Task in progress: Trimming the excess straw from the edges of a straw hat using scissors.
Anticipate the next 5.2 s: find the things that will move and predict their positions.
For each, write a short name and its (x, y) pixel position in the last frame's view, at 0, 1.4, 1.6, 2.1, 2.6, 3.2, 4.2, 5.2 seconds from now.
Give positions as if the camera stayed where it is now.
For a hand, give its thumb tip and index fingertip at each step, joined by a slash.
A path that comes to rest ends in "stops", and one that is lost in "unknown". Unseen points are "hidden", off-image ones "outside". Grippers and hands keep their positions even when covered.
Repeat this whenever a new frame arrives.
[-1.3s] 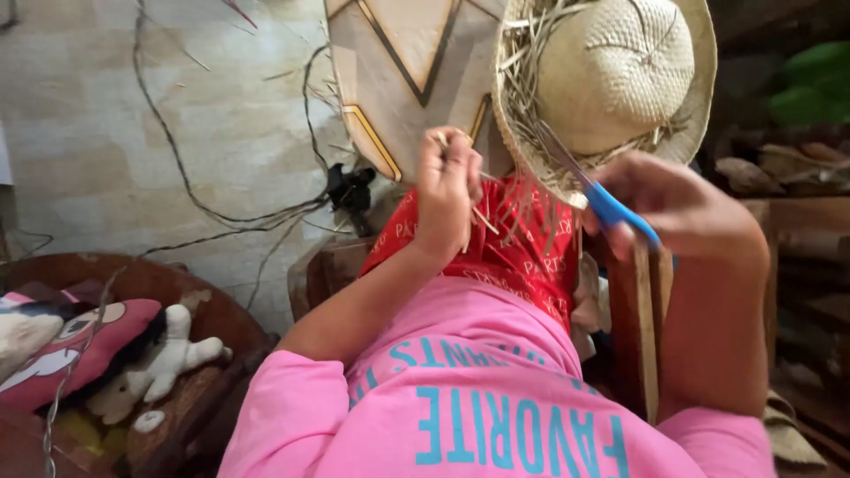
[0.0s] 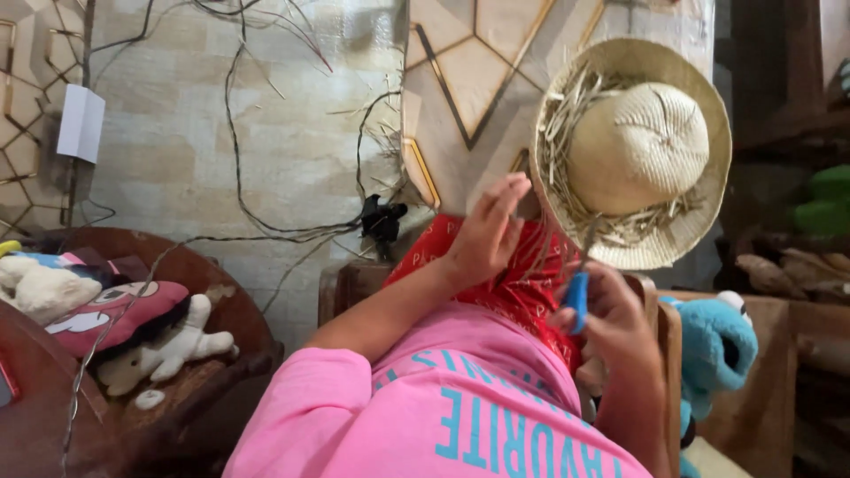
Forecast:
blue-handled scissors: (579, 281) (485, 287) (485, 287) (490, 287) (484, 296) (587, 290) (579, 274) (569, 246)
left hand: (524, 219)/(528, 183) (522, 242)/(526, 234) (524, 250)/(522, 240) (528, 243)/(524, 238) (534, 241)/(524, 241) (526, 219)/(540, 195) (543, 221)/(545, 213) (535, 224)/(534, 218)
right hand: (558, 320)/(572, 273) (488, 315)/(485, 282) (487, 315)/(487, 283) (493, 311)/(492, 280) (496, 319)/(484, 280) (573, 333)/(574, 271) (587, 309)/(569, 265) (574, 272)/(561, 242)

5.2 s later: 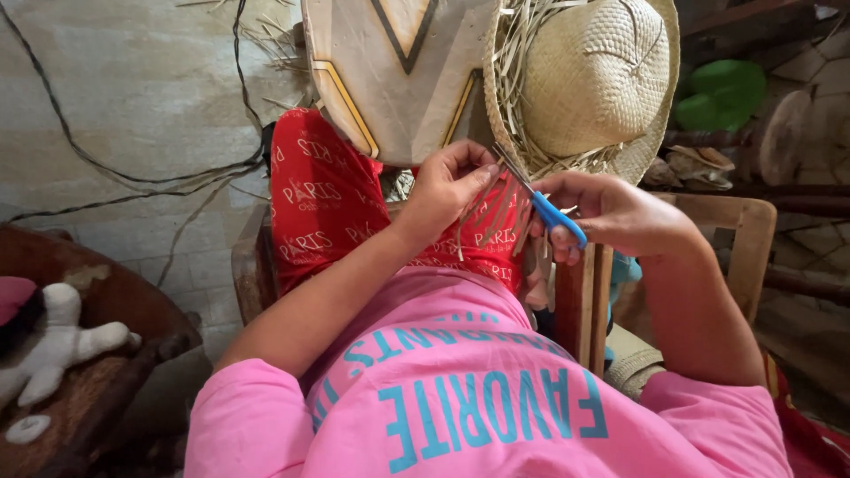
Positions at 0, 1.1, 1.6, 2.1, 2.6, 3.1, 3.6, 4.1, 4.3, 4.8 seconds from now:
blue-handled scissors: (542, 203) (578, 202) (547, 210) (539, 193) (536, 188) (534, 195) (537, 190) (532, 177) (573, 199) (596, 210)
bunch of straw trimmings: (467, 212) (474, 198) (475, 197) (474, 191) (472, 190) (472, 184) (473, 189) (475, 185) (467, 181) (446, 223)
left hand: (497, 174)/(495, 167) (478, 160)/(480, 160) (488, 162)/(484, 168) (488, 161)/(483, 169) (485, 163)/(482, 171) (485, 163)/(489, 161) (483, 160)/(488, 161) (486, 166)/(490, 164) (480, 159)/(486, 162) (474, 154)/(476, 175)
right hand: (552, 236)/(530, 196) (603, 239)/(567, 213) (569, 245)/(546, 230) (556, 225)/(538, 215) (554, 220)/(529, 198) (552, 226)/(530, 205) (551, 220)/(532, 201) (539, 211)/(526, 187) (574, 238)/(565, 187) (566, 228)/(606, 200)

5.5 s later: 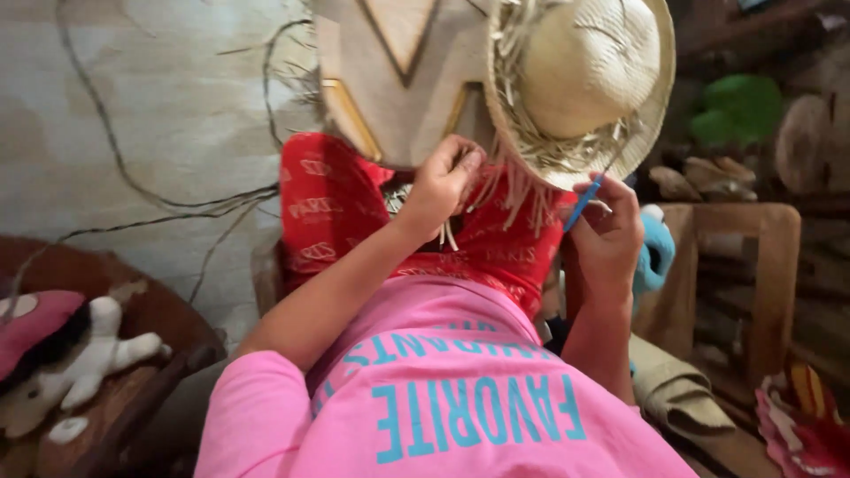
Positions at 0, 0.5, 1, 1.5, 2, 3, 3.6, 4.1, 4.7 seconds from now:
blue-handled scissors: (590, 193) (545, 207) (531, 190) (521, 174) (544, 162) (533, 208) (522, 184) (521, 179) (563, 196)
bunch of straw trimmings: (452, 215) (465, 212) (454, 209) (450, 209) (455, 207) (465, 209) (459, 210) (456, 210) (470, 217)
left hand: (475, 154)/(481, 157) (495, 155)/(494, 139) (478, 152)/(481, 154) (477, 158)/(480, 159) (479, 163)/(486, 160) (484, 157)/(483, 162) (485, 162)/(481, 165) (483, 165)/(477, 169) (487, 163)/(486, 167)
right hand: (558, 209)/(596, 178) (547, 240)/(533, 205) (543, 220)/(529, 197) (534, 200)/(519, 182) (549, 194)/(535, 166) (545, 239)/(524, 205) (531, 214)/(519, 189) (534, 205)/(526, 187) (556, 231)/(556, 194)

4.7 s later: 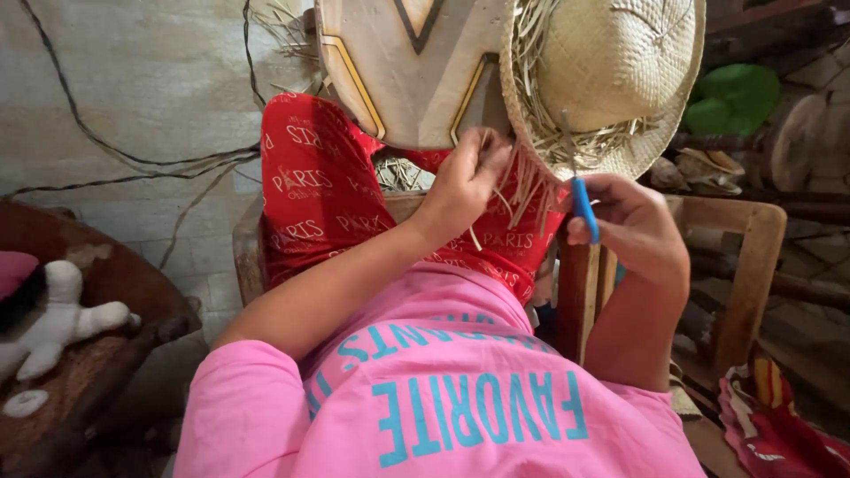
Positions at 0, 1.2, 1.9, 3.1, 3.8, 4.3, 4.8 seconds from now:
blue-handled scissors: (580, 193) (544, 176) (561, 175) (598, 222) (577, 221) (590, 234) (606, 245)
left hand: (505, 152)/(502, 156) (498, 160)/(497, 161) (497, 153)/(497, 155) outside (531, 113)/(514, 47) (532, 131)/(505, 72) (512, 154)/(510, 123)
right hand: (571, 229)/(572, 189) (553, 205)/(541, 177) (563, 208)/(552, 173) (598, 253)/(585, 219) (575, 254)/(571, 219) (587, 265)/(583, 229) (607, 282)/(591, 237)

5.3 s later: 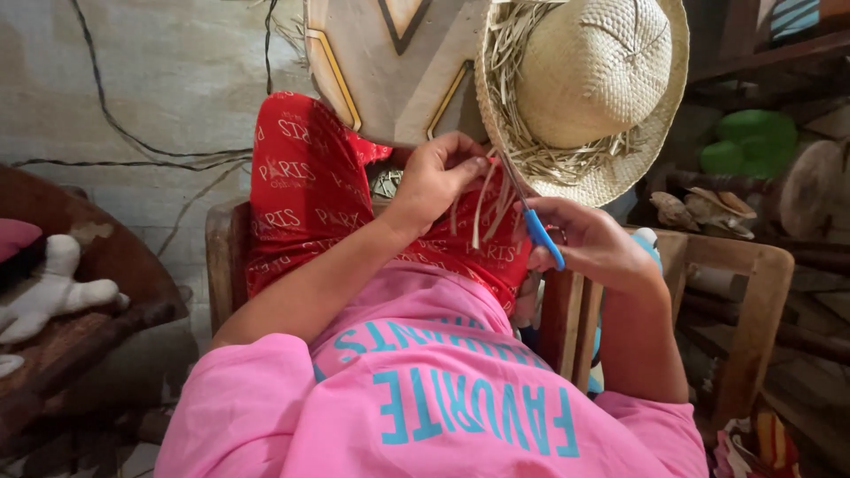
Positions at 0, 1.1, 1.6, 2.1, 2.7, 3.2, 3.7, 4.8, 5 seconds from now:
blue-handled scissors: (533, 219) (520, 195) (519, 203) (513, 194) (537, 224) (528, 199) (509, 192) (552, 204) (544, 214)
bunch of straw trimmings: (467, 189) (459, 193) (456, 200) (456, 199) (471, 181) (466, 165) (462, 168) (457, 160) (484, 164)
left hand: (486, 163)/(490, 156) (477, 170)/(480, 165) (475, 171)/(477, 169) (473, 172)/(476, 169) (476, 171)/(483, 172) (471, 163)/(481, 169) (467, 167)/(472, 168) (459, 156)/(467, 149) (498, 168)/(500, 151)
right hand: (538, 256)/(524, 209) (531, 224)/(519, 200) (527, 232)/(510, 207) (520, 225)/(511, 203) (548, 258)/(532, 232) (540, 231)/(521, 202) (517, 222)/(506, 201) (563, 241)/(542, 214) (552, 253)/(537, 227)

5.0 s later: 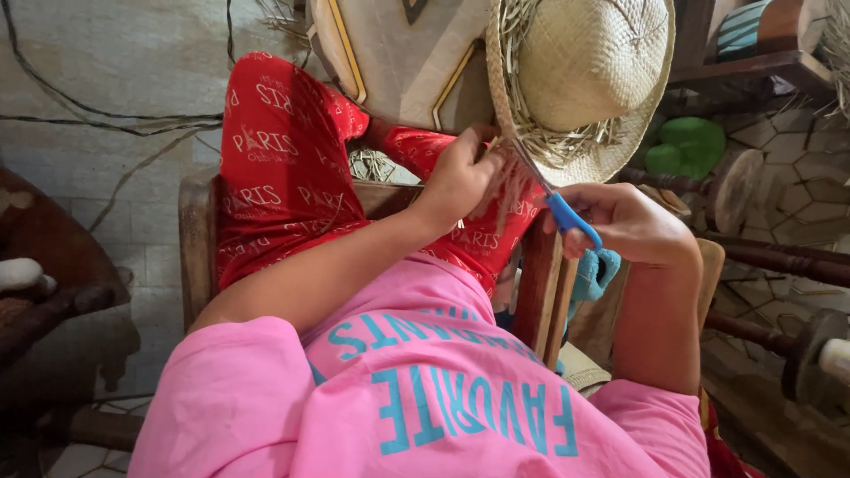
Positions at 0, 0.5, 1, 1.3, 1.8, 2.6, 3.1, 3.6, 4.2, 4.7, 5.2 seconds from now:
blue-handled scissors: (555, 202) (542, 200) (544, 193) (536, 185) (519, 175) (547, 207) (525, 184) (562, 192) (550, 201) (531, 186) (525, 177)
bunch of straw trimmings: (489, 149) (477, 143) (474, 148) (475, 147) (466, 145) (472, 145) (470, 144) (467, 140) (477, 143) (472, 145) (470, 149)
left hand: (504, 153)/(505, 136) (483, 144)/(487, 146) (482, 142)/(488, 142) (485, 147)/(489, 149) (475, 149)/(480, 149) (476, 145)/(477, 150) (475, 152)/(476, 157) (469, 153)/(473, 155) (484, 151)/(486, 153) (480, 151)/(479, 158) (475, 157)/(475, 166)
right hand: (564, 241)/(545, 215) (552, 236)/(532, 210) (555, 221)/(534, 204) (546, 215)/(529, 198) (527, 199)/(513, 186) (554, 243)/(537, 217) (531, 215)/(516, 193) (569, 229)/(548, 198) (557, 235)/(539, 205) (543, 221)/(525, 194) (535, 212)/(521, 185)

